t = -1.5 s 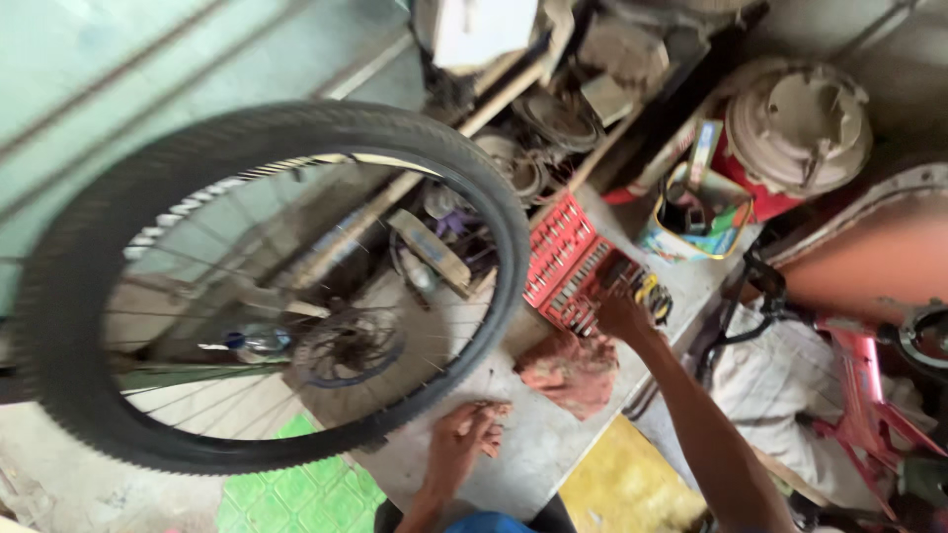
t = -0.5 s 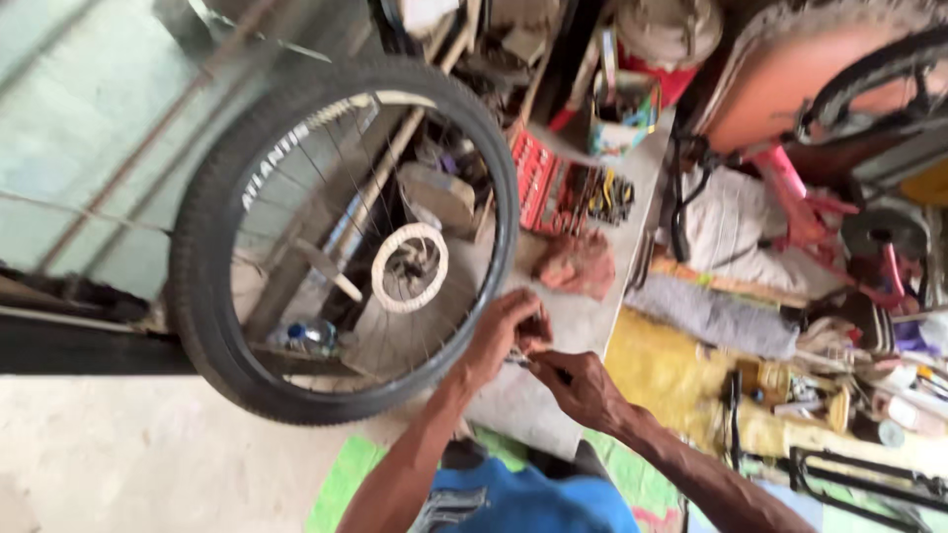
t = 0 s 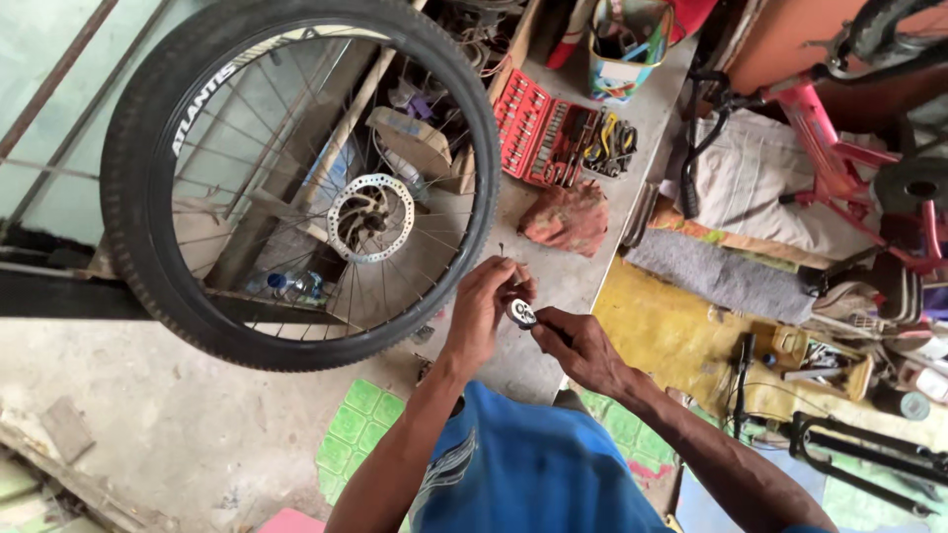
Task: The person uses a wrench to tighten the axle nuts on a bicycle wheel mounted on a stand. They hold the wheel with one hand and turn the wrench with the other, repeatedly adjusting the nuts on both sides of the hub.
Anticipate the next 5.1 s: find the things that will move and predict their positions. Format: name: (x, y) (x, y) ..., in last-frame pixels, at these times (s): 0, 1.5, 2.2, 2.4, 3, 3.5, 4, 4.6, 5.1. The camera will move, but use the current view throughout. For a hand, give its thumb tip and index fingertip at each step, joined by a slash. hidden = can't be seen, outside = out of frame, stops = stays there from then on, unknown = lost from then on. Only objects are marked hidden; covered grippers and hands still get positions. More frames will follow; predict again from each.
ratchet wrench with dark handle: (539, 324) (500, 308) (502, 307) (505, 307) (511, 302) (510, 287) (506, 287) (497, 289) (491, 300)
left hand: (507, 263)/(516, 278) (477, 273)/(497, 283) (484, 276)/(497, 294) (485, 276)/(502, 289) (490, 280)/(508, 294) (479, 262)/(504, 266) (472, 266)/(500, 263) (469, 263)/(496, 261) (466, 267)/(483, 267)
right hand: (538, 330)/(536, 337) (485, 320)/(500, 304) (494, 318)/(514, 310) (498, 315)/(517, 307) (503, 312)/(521, 302) (507, 298)/(511, 285) (508, 285)/(508, 289) (498, 295)/(505, 293) (491, 298)/(491, 296)

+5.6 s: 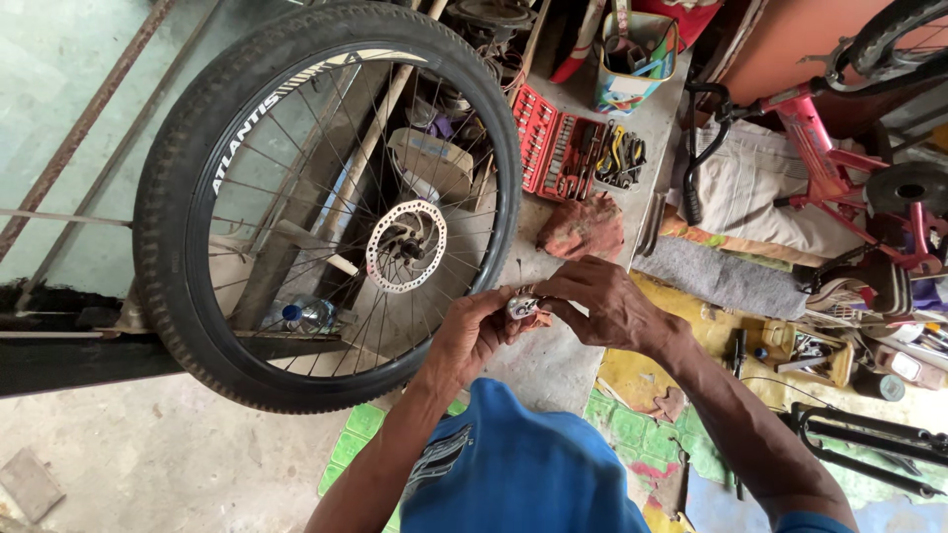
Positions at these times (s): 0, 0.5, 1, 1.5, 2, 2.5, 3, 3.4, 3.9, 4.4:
bicycle wheel with black tire and disc rotor: (332, 207) (332, 207) (332, 207) (332, 207) (332, 207) (332, 207) (332, 207) (332, 207) (344, 207) (400, 193)
ratchet wrench with dark handle: (538, 306) (523, 318) (501, 294) (481, 280) (457, 282) (480, 304) (470, 307) (478, 309) stops
left hand: (503, 287)/(518, 304) (496, 292)/(505, 306) (471, 278)/(480, 289) (451, 275)/(460, 282) (434, 285)/(431, 281) (445, 279)/(453, 281) (444, 286)/(448, 287) (317, 279)/(281, 265) (203, 246)/(148, 209) (332, 243)/(285, 170)
right hand: (549, 309)/(537, 289) (524, 329)/(522, 322) (496, 299)/(484, 273) (475, 265)/(463, 262) (461, 262)/(448, 261) (484, 293)/(468, 287) (468, 298)/(457, 280) (474, 275)/(470, 278) (477, 267)/(471, 280) (501, 268)/(487, 274)

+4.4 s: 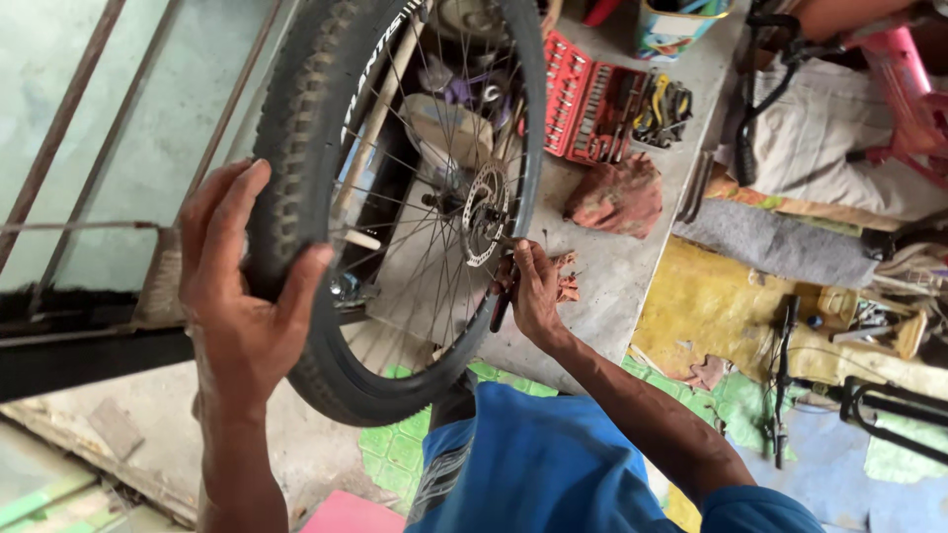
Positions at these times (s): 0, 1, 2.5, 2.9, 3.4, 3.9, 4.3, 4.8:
bicycle wheel with black tire and disc rotor: (403, 178) (477, 182) (481, 181) (480, 179) (479, 179) (471, 177) (460, 178) (459, 173)
ratchet wrench with dark handle: (504, 290) (533, 282) (547, 279) (548, 274) (542, 276) (545, 259) (546, 257) (545, 251)
left hand: (324, 243)/(262, 171) (466, 256)/(398, 136) (489, 254)/(418, 139) (476, 253)/(413, 134) (491, 257)/(410, 131) (469, 251)/(397, 129) (454, 253)/(379, 130) (450, 246)/(377, 123)
right hand: (523, 244)/(508, 250) (557, 234)/(537, 244) (558, 239)/(543, 240) (555, 239)/(538, 238) (552, 236)/(539, 242) (537, 229)/(538, 238) (535, 231)/(539, 238) (536, 233)/(542, 229)

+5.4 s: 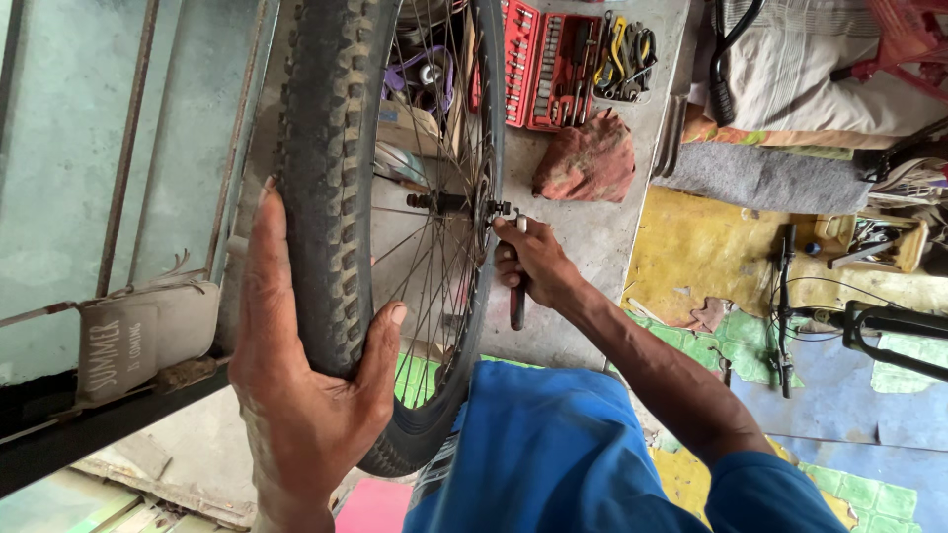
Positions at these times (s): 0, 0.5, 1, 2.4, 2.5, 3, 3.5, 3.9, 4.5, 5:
bicycle wheel with black tire and disc rotor: (394, 200) (378, 192) (376, 194) (380, 198) (378, 196) (365, 184) (364, 193) (365, 202) (352, 204) (354, 198)
ratchet wrench with dark handle: (518, 272) (508, 266) (507, 266) (503, 278) (506, 279) (505, 273) (504, 277) (505, 279) (503, 275) (509, 251)
left hand: (395, 307)/(263, 205) (365, 302)/(229, 202) (363, 299)/(225, 204) (374, 310)/(241, 217) (371, 315)/(238, 219) (353, 303)/(219, 198) (359, 317)/(226, 223) (358, 331)/(224, 237) (343, 332)/(212, 246) (336, 324)/(205, 233)

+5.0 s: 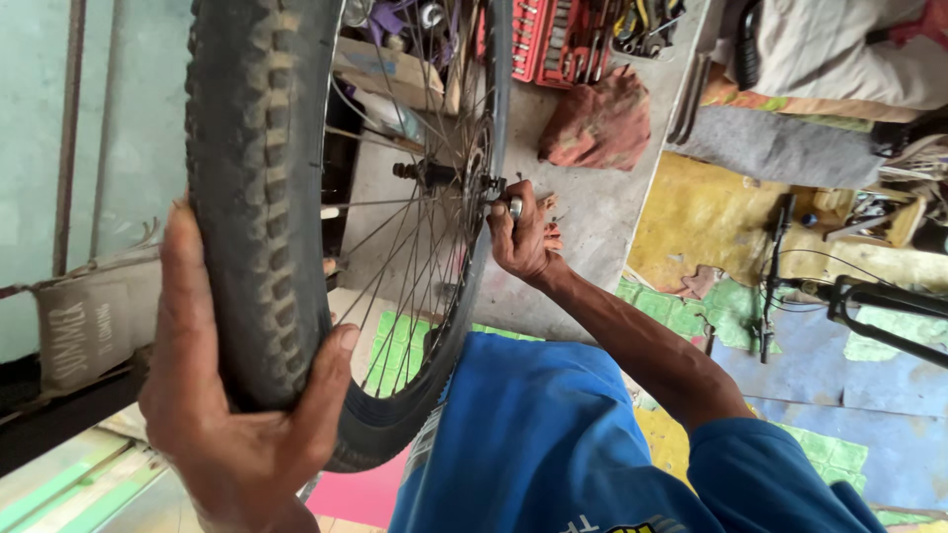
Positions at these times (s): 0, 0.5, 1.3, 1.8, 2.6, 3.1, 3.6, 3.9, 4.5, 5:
bicycle wheel with black tire and disc rotor: (355, 181) (285, 137) (283, 104) (288, 112) (332, 157) (342, 162) (360, 176) (353, 181) (355, 175) (359, 161)
ratchet wrench with dark handle: (514, 224) (525, 262) (559, 263) (494, 244) (482, 227) (488, 228) (500, 231) (500, 226) (504, 226) (505, 220)
left hand: (335, 326)/(174, 227) (169, 253)/(11, 144) (86, 205)/outside (112, 229)/outside (228, 262)/(64, 178) (240, 255)/(90, 183) (292, 251)/(122, 175) (294, 246)/(116, 160) (300, 259)/(142, 182) (309, 247)/(149, 149)
right hand: (498, 202)/(503, 201) (516, 229)/(514, 229) (547, 227)/(553, 237) (484, 213)/(484, 211) (474, 185)/(474, 192) (478, 180)/(479, 189) (491, 181)/(501, 190) (490, 176)/(496, 189) (494, 177)/(504, 191) (497, 173)/(499, 182)

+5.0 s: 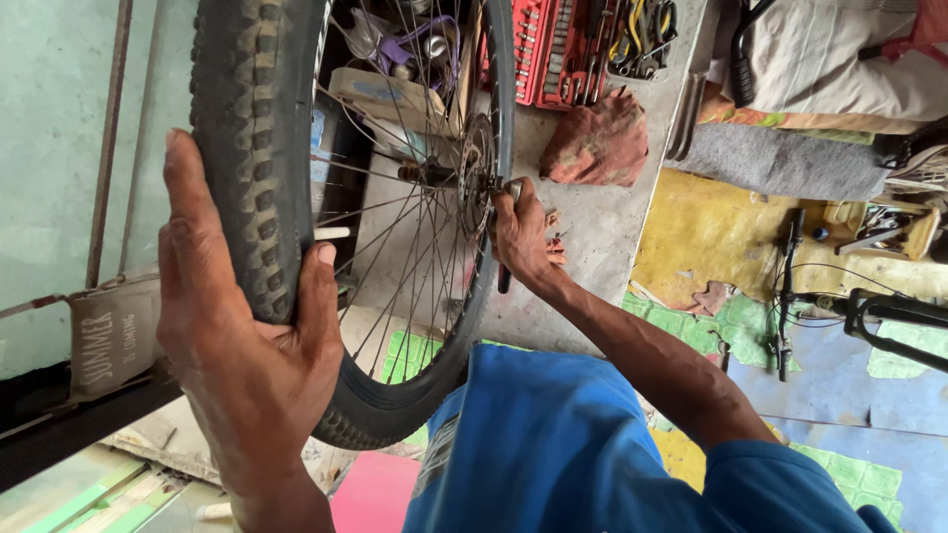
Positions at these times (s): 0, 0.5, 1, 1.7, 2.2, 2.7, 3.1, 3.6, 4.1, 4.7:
bicycle wheel with black tire and disc rotor: (361, 175) (352, 171) (343, 164) (375, 189) (376, 189) (361, 179) (345, 171) (355, 167) (346, 160) (340, 189)
ratchet wrench with dark handle: (508, 235) (509, 237) (516, 210) (521, 214) (519, 214) (520, 229) (554, 243) (562, 253) stops
left hand: (316, 254)/(178, 164) (314, 250)/(178, 187) (298, 239)/(157, 156) (323, 259)/(189, 177) (322, 252)/(186, 170) (294, 238)/(161, 156) (260, 245)/(124, 164) (287, 246)/(144, 150) (268, 240)/(117, 148) (247, 208)/(101, 111)
right hand: (499, 190)/(502, 199) (502, 197)/(507, 200) (498, 192)/(505, 184) (505, 193)/(510, 196) (505, 193)/(505, 197) (509, 204)/(508, 209) (551, 203)/(552, 208) (546, 206)/(558, 216) (536, 212)/(553, 217) (543, 215)/(554, 203)

